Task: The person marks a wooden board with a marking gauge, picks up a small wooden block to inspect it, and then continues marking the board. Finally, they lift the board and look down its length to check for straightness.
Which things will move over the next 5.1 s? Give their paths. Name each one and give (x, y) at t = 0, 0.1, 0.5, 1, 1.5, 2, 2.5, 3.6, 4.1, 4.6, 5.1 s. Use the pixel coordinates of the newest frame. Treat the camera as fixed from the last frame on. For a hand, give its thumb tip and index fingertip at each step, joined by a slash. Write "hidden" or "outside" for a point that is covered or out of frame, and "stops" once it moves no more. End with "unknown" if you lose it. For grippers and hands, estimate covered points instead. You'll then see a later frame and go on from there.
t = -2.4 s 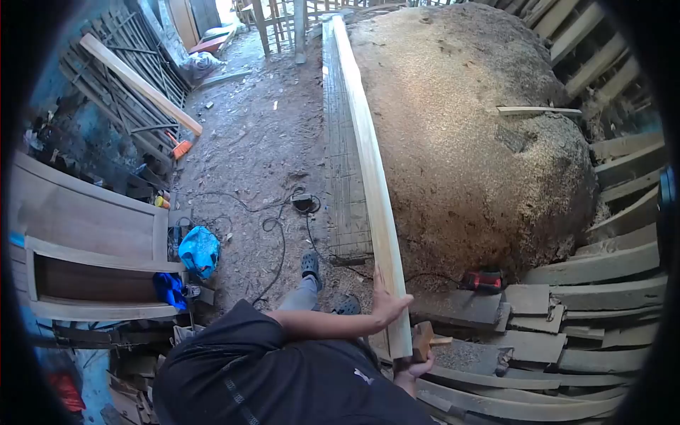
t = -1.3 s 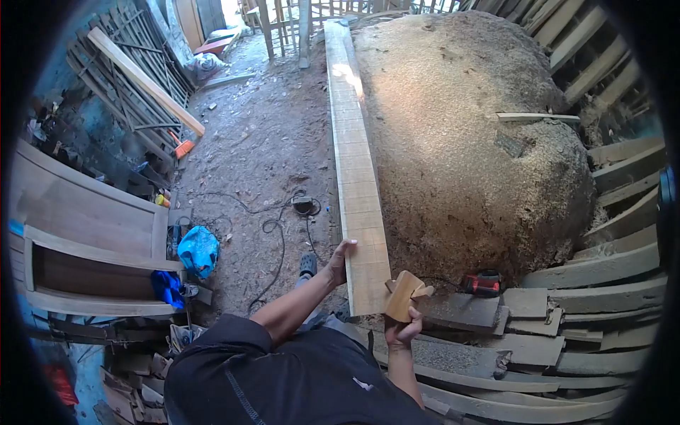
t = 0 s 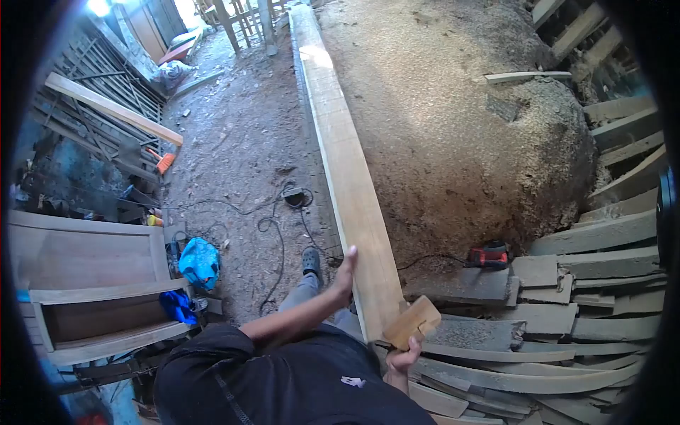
long pale wooden board: (347, 165) (338, 154) (328, 146) (332, 159) (348, 170) (335, 165) (334, 165) (317, 165) (312, 135) (319, 144) (332, 161)
wooden marking gauge: (412, 323) (401, 308) (423, 306) (410, 292) (416, 312) (383, 291) (387, 300) (367, 331) (344, 287) (359, 291) (395, 331)
left hand: (355, 247)/(372, 254) (341, 228)/(348, 234) (358, 240)/(319, 218) (377, 234)/(323, 214) (396, 266)/(348, 244) (373, 254)/(325, 230) (373, 255)/(322, 234) (359, 262)/(325, 232) (343, 215)/(311, 184) (351, 222)/(314, 191) (341, 272)/(334, 264)
right hand: (413, 340)/(419, 315) (402, 324)/(410, 297) (430, 320)/(440, 301) (414, 302)/(416, 284) (421, 323)/(420, 302) (388, 303)/(385, 290) (388, 315)/(395, 292) (363, 355)/(386, 329) (347, 304)/(362, 277) (361, 308)/(373, 281) (398, 347)/(411, 320)

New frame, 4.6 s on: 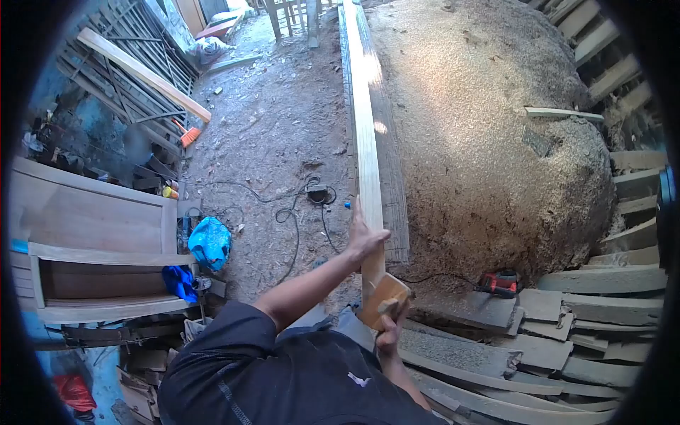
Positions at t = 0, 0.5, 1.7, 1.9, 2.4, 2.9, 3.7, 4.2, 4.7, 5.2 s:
long pale wooden board: (367, 149) (377, 168) (359, 160) (362, 165) (370, 163) (376, 155) (379, 154) (377, 159) (365, 161) (369, 158)
wooden marking gauge: (385, 302) (411, 345) (383, 309) (399, 316) (411, 311) (452, 321) (481, 323) (470, 341) (461, 322) (461, 331)
left hand: (386, 232)/(354, 195) (369, 280)/(359, 270) (342, 273)/(382, 280) (353, 282)/(381, 285) (375, 278)/(375, 285) (355, 269)/(327, 261) (391, 274)/(379, 278) (389, 278)/(386, 277) (352, 273)/(384, 272) (371, 278)/(372, 285)
right hand: (384, 318)/(399, 294) (411, 361)/(426, 335) (387, 323)/(388, 301) (408, 328)/(399, 304) (417, 314)/(403, 299) (457, 333)/(456, 321) (488, 341)/(491, 314) (478, 357)/(482, 332) (474, 338)/(472, 314) (474, 346)/(472, 322)

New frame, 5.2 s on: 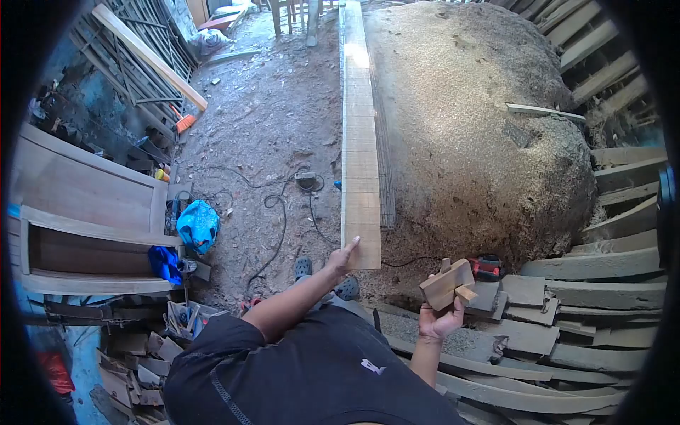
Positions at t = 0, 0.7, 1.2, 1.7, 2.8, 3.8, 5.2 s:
long pale wooden board: (360, 130) (362, 128) (365, 132) (385, 159) (383, 143) (367, 113) (369, 142)
wooden marking gauge: (447, 285) (431, 267) (402, 251) (428, 286) (428, 300) (389, 225) hidden
left hand: (358, 237)/(359, 249) (368, 243)/(360, 255) (367, 229)/(369, 243) (391, 261)/(367, 255) (394, 188)/(364, 170) (383, 140)/(366, 121) (319, 195)/(311, 189)
right hand: (462, 298)/(458, 277) (428, 277)/(432, 263) (405, 255)/(401, 247) (431, 290)/(427, 281) (427, 306)/(426, 294) (390, 232)/(404, 227) (397, 168)/(409, 172)

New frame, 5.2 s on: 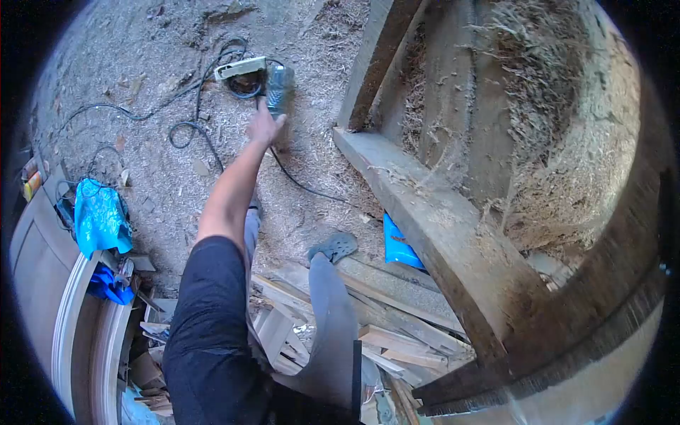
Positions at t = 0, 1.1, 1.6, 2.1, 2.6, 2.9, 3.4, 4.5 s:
wooden marking gauge: hidden (533, 418) (533, 423) (532, 421) outside outside outside outside
dark green power tool: (278, 91) (381, 118) (381, 104) hidden hidden hidden hidden hidden
left hand: (283, 118)/(260, 101) (350, 94)/(355, 105) (378, 107)/(362, 94) (263, 225)/(248, 213) outside outside outside outside
right hand: (537, 417)/(545, 396) (536, 418)/(543, 399) (536, 422)/(544, 404) outside/(532, 423) outside outside outside outside

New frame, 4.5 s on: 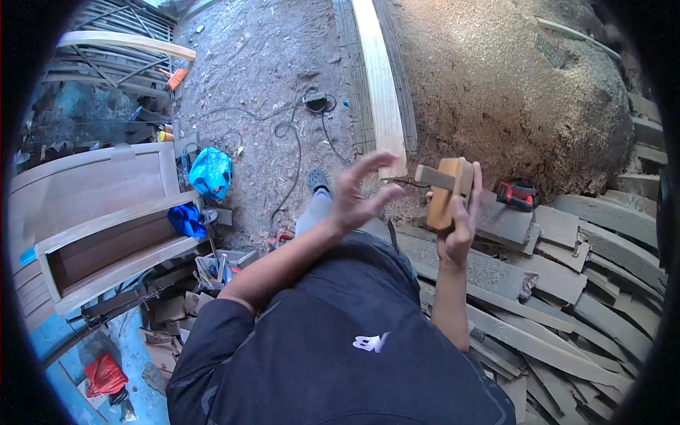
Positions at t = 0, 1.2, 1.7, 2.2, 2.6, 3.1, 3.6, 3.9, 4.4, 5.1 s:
long pale wooden board: (378, 69) (380, 78) (383, 84) (382, 88) (383, 92) (380, 67) (372, 48) stops
wooden marking gauge: (449, 189) (404, 99) (413, 151) (411, 137) (413, 148) (414, 145) (400, 79) (403, 101) (394, 55) (409, 122)
left hand: (401, 190)/(395, 157) (390, 176)/(390, 167) (373, 157)/(382, 159) (351, 137)/(382, 160) (343, 137)/(381, 162) (390, 166)/(390, 166) (389, 165)/(391, 160) (389, 165)/(390, 159) (389, 166)/(390, 160) (390, 170)/(389, 160)
right hand: (457, 195)/(473, 162) (400, 108)/(407, 87) (406, 147)/(412, 119) (408, 150)/(415, 121) (410, 158)/(416, 130) (405, 143)/(413, 116) (394, 82)/(401, 65) (396, 99)/(404, 76) (387, 60)/(396, 44) (401, 122)/(409, 97)

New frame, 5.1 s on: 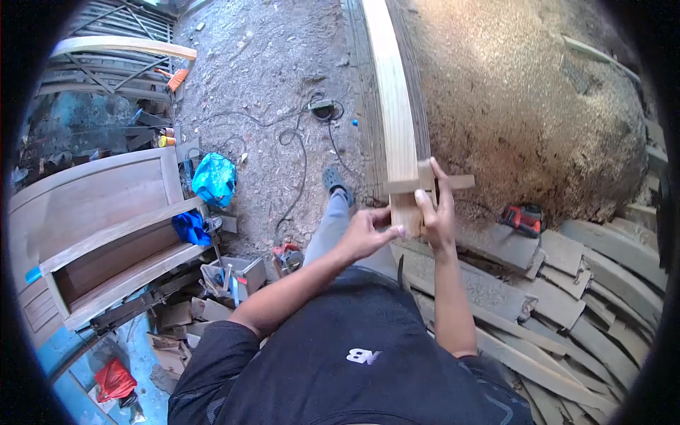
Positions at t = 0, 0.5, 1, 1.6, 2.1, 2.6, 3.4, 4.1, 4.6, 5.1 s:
long pale wooden board: (394, 90) (389, 72) (386, 65) (386, 52) (380, 35) (380, 32) (375, 8) outside outside outside
wooden marking gauge: (427, 182) (417, 110) (408, 76) (397, 23) (390, 4) (390, 3) outside outside outside outside
left hand: (402, 230)/(401, 213) (399, 230)/(391, 209) (401, 168)/(386, 147) (400, 161)/(389, 141) (395, 114)/(389, 100) (395, 113)/(389, 98) (388, 50)/(377, 41) (377, 18)/(369, 17) (377, 22)/(372, 20) outside/(368, 2)
right hand: (419, 183)/(430, 150) (406, 104)/(417, 77) (403, 75)/(412, 56) (390, 26)/(399, 13) (384, 8)/outside (384, 3)/outside outside outside outside outside

